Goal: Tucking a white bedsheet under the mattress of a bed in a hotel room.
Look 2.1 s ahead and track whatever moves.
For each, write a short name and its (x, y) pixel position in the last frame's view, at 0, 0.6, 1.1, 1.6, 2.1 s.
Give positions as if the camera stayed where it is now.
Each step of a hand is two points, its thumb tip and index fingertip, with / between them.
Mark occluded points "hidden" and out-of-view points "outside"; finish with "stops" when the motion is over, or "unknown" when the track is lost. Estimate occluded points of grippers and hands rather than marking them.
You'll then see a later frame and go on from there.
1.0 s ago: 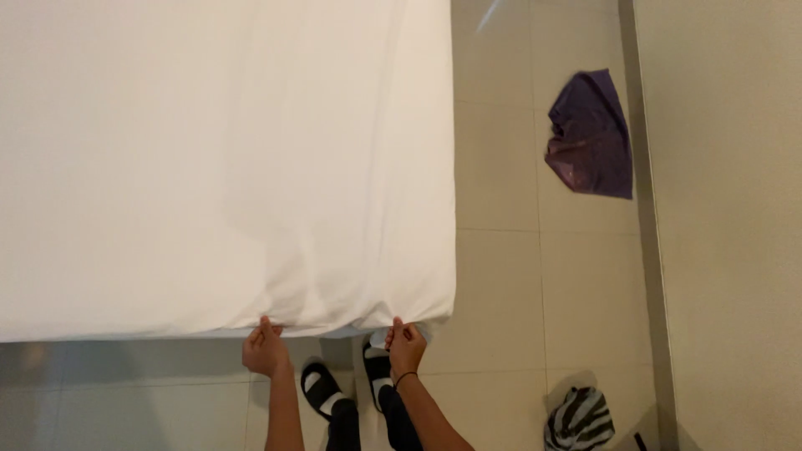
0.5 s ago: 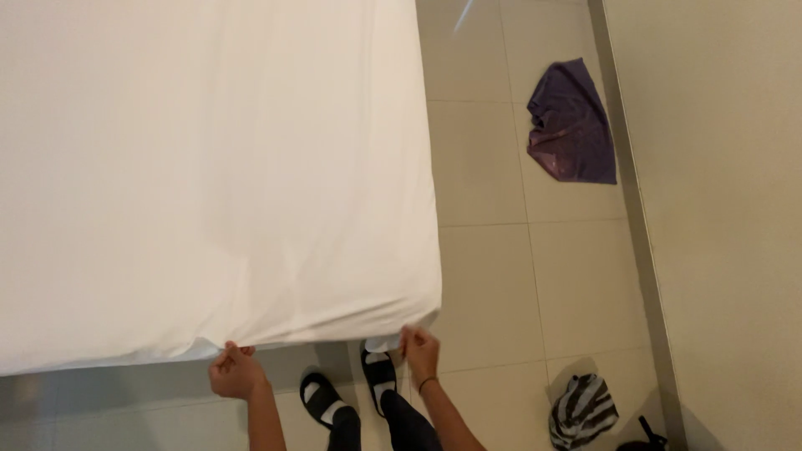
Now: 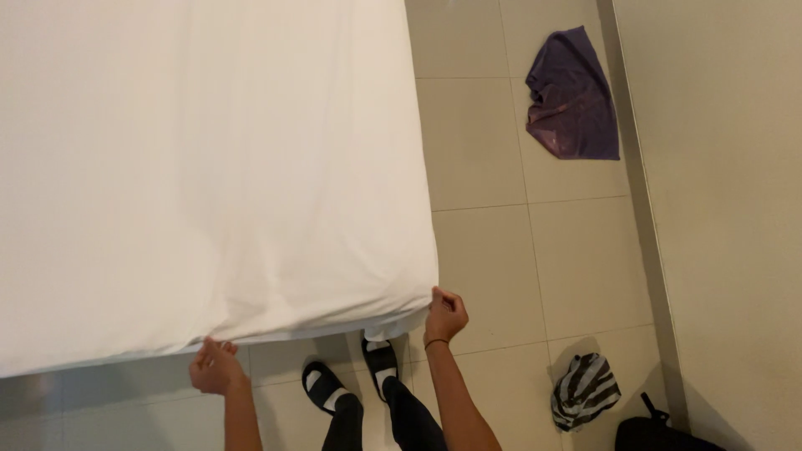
white bedsheet: (211, 173) (226, 177) (246, 179) (258, 181) (266, 169)
left hand: (209, 342)/(212, 347) (149, 349)/(163, 356) (235, 273)/(208, 273) (218, 273)/(216, 282) (231, 259)/(208, 260)
right hand: (435, 289)/(436, 292) (413, 272)/(419, 264) (412, 251)/(416, 248) (469, 256)/(470, 261) (463, 250)/(475, 239)

